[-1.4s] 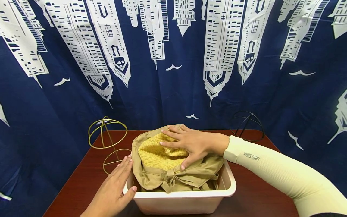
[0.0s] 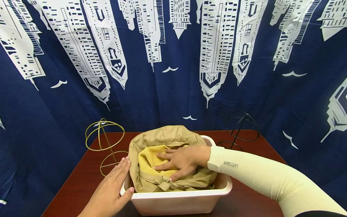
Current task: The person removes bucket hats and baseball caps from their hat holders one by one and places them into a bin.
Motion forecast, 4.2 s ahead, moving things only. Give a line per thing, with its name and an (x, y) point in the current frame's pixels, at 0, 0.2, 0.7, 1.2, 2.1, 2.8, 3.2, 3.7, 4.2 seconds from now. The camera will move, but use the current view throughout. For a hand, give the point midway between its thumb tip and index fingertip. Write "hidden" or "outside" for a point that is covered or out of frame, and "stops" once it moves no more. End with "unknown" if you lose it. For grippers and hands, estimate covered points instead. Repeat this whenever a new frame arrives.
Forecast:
right hand: (165, 174) (165, 176) (169, 156) (169, 125) (170, 148) (163, 166) (162, 168) (152, 141) (135, 147)

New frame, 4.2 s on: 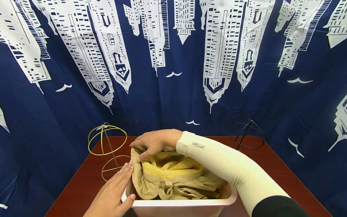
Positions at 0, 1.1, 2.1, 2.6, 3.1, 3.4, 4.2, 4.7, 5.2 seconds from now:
khaki bucket hat with yellow woven crown: (175, 171) (176, 175) (173, 181) (175, 179) (178, 172) (178, 172) (179, 171) (177, 171) (176, 173)
left hand: (140, 180) (140, 179) (141, 182) (141, 181) (139, 178) (130, 171) (143, 178) stops
right hand: (138, 152) (167, 171) (161, 176) (163, 167) (212, 140) (231, 147) (220, 159) (215, 153) (188, 159)

